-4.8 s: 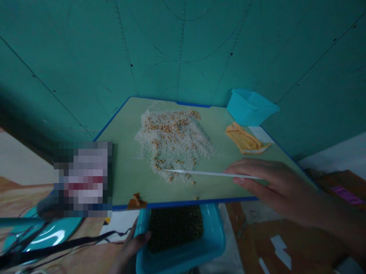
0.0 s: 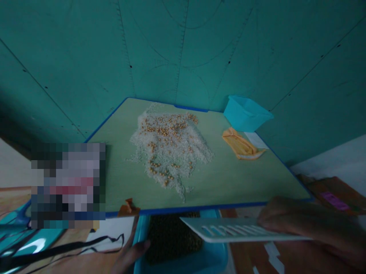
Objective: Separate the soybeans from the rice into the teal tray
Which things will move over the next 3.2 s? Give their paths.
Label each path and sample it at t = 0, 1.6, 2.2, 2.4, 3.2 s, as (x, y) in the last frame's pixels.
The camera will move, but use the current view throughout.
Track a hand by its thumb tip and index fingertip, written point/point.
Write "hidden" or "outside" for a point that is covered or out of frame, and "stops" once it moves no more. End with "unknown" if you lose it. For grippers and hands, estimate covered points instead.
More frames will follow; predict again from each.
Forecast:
white slotted plastic scraper: hidden (197, 177) (202, 139) (203, 140) (183, 150)

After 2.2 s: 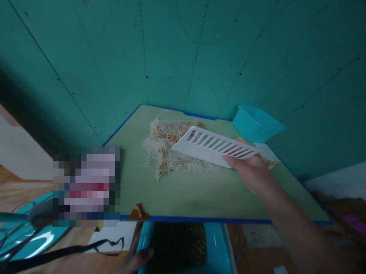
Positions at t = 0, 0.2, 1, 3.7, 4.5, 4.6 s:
white slotted plastic scraper: (213, 148) (213, 149) (194, 158) (188, 173) (189, 187) (188, 188)
teal tray holding beans: hidden hidden (183, 252) hidden (175, 255) (172, 255)
right hand: (222, 155)/(220, 151) (223, 157)/(221, 153) (204, 164)/(202, 162) (201, 177)/(198, 173) (205, 188)/(203, 184) (205, 189)/(203, 185)

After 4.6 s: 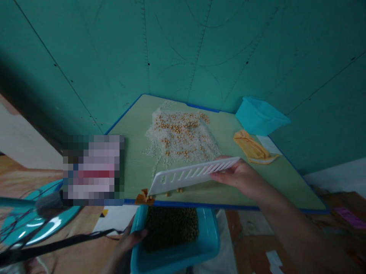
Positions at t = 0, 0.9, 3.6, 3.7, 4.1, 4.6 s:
white slotted plastic scraper: (192, 176) (203, 192) (210, 165) (211, 170) (212, 177) (210, 187)
right hand: (208, 177)/(206, 173) (219, 195)/(216, 193) (223, 171)/(219, 170) (224, 175)/(219, 173) (226, 182)/(217, 179) (226, 191)/(222, 190)

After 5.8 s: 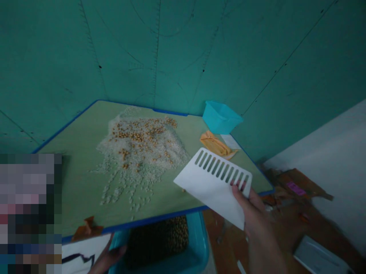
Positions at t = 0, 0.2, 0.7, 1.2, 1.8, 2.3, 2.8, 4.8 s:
white slotted plastic scraper: (217, 185) (214, 193) (204, 202) (136, 164) (114, 161) (168, 127) (141, 135) (164, 152)
teal tray holding beans: (160, 244) (155, 253) (154, 263) (124, 273) outside outside outside hidden
left hand: (123, 237)/(115, 238) (120, 245)/(118, 226) (112, 256)/(120, 228) outside/(82, 262) outside/(71, 248) outside/(81, 258) outside/(75, 256) unknown
right hand: (232, 184)/(229, 182) (228, 189)/(226, 188) (222, 197)/(220, 195) (157, 169)/(150, 165) (127, 161)/(122, 166) (182, 134)/(179, 129) (153, 133)/(154, 130) (180, 147)/(179, 146)

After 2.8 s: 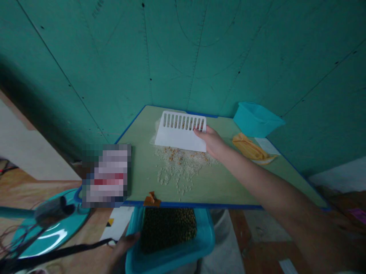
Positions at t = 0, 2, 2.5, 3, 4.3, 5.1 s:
white slotted plastic scraper: (182, 132) (204, 147) (211, 147) (212, 151) (201, 153) (217, 141)
teal tray holding beans: (170, 238) hidden (189, 245) (188, 246) (195, 240) (192, 238)
right hand: (192, 130)/(192, 127) (218, 143)/(216, 143) (223, 143)/(225, 142) (223, 146)/(222, 145) (214, 148)/(214, 147) (231, 140)/(232, 135)

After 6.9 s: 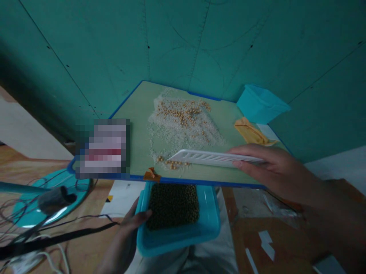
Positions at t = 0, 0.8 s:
white slotted plastic scraper: (214, 158) (226, 172)
right hand: (233, 162)/(221, 158) (247, 177)/(233, 174)

